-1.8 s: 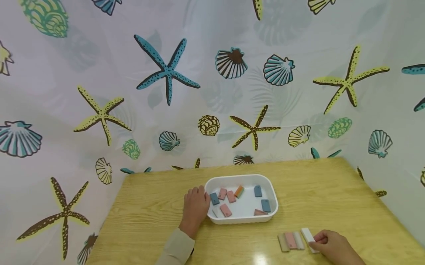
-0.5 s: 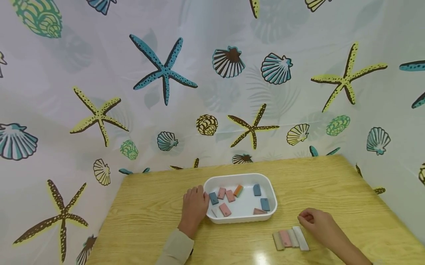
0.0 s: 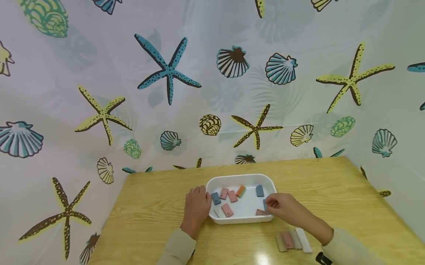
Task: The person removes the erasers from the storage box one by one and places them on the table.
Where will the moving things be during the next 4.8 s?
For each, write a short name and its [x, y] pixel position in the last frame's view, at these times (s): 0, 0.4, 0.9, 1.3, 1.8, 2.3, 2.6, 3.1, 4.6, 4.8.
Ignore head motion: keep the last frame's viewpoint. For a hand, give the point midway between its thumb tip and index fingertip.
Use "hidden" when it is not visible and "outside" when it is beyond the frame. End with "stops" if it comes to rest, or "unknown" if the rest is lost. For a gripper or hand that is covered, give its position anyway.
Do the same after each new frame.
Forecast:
dark pink eraser: [262, 213] [262, 213] [260, 212] [260, 213] [260, 212] [254, 203] [254, 195] [258, 194] [316, 234] [316, 240]
right hand: [264, 202] [258, 206] [258, 207] [258, 206] [258, 206] [256, 201] [254, 194] [259, 194] [313, 231] [313, 234]

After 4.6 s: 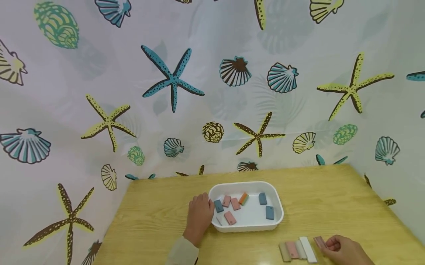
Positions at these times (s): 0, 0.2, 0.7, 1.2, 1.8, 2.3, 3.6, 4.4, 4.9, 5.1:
dark pink eraser: [321, 244] [321, 249] [317, 251] [312, 251] stops
blue eraser: [270, 213] [270, 213] [270, 213] [270, 213] [270, 213] [270, 213] hidden hidden [257, 202] [258, 200]
right hand: [318, 240] [317, 244] [313, 246] [310, 246] [300, 220] [277, 205] [263, 207] [261, 202] [258, 204] [259, 200]

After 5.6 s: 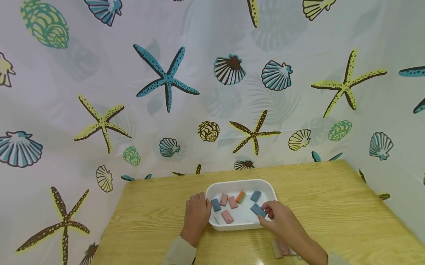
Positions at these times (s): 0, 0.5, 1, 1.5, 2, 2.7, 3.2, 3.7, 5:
blue eraser: [258, 211] [264, 217] [267, 235] [268, 246] [268, 251] stops
right hand: [259, 210] [264, 216] [267, 232] [267, 243] [267, 249] [264, 245] [260, 221] [253, 211] [230, 215]

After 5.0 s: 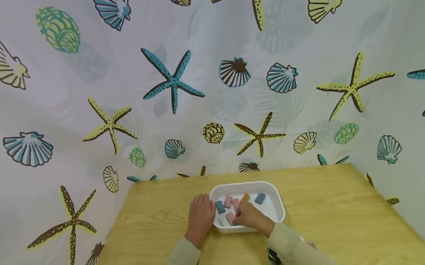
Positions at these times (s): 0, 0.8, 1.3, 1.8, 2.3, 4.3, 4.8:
light pink eraser: [231, 219] [230, 218] [231, 215] [246, 209] [262, 210] hidden hidden
right hand: [234, 218] [231, 217] [232, 213] [247, 208] [263, 209] unknown

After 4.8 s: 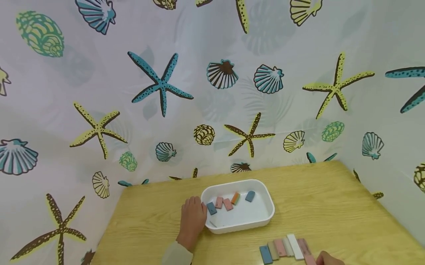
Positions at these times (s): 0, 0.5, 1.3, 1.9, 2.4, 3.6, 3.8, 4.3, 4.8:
blue eraser: [250, 196] [250, 196] [250, 196] [250, 196] [247, 197] [247, 195] [248, 194] [249, 189] [246, 188]

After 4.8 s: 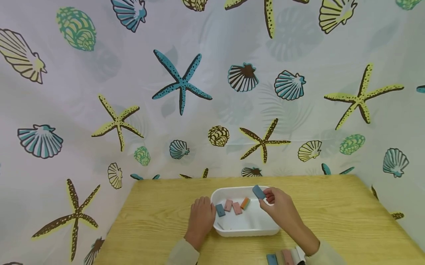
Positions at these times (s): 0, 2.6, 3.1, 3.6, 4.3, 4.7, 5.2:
blue eraser: [259, 193] hidden outside hidden hidden hidden hidden

